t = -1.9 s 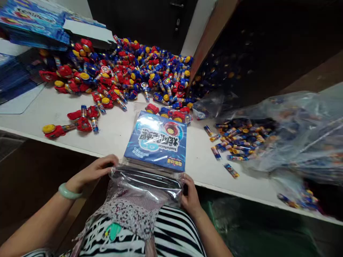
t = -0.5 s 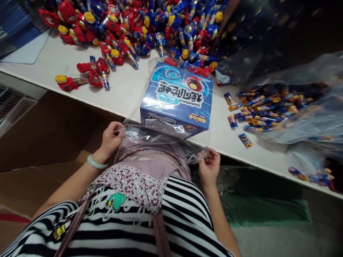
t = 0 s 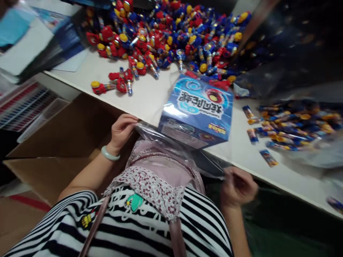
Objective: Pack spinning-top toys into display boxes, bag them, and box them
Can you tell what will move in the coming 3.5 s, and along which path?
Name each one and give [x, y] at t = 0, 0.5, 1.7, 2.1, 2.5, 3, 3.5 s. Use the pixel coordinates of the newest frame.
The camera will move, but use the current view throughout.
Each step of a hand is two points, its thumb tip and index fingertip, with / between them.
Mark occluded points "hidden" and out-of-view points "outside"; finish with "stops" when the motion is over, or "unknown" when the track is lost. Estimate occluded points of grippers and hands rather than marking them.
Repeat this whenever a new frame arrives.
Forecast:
blue printed display box: [197, 113] [196, 112] hidden [185, 110] [195, 112] [195, 111] [191, 111]
clear plastic bag: [185, 146] [187, 138] hidden [165, 140] [178, 146] [181, 145] [182, 136]
left hand: [136, 123]/[135, 124] [141, 108]/[144, 113] unknown
right hand: [224, 171]/[228, 171] [239, 145]/[232, 152] unknown

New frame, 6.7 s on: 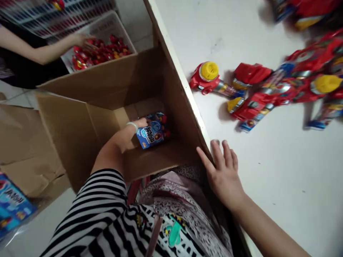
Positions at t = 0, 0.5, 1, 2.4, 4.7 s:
right hand: [210, 163]/[200, 149] [213, 167]/[200, 148] [210, 168]/[199, 149] [255, 188]/[250, 176] outside

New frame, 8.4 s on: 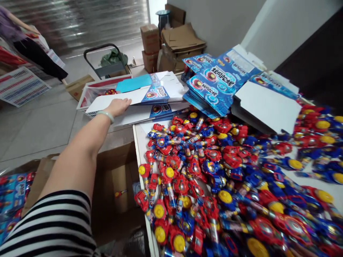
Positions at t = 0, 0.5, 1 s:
stack of flat box blanks: [140, 93] [139, 107] [140, 112]
left hand: [127, 107]/[129, 103] [121, 125]/[127, 119] [119, 143]/[122, 131]

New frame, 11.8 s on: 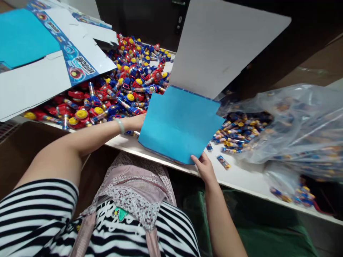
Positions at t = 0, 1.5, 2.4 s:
blue and white folding display box: [185, 114] hidden [179, 120]

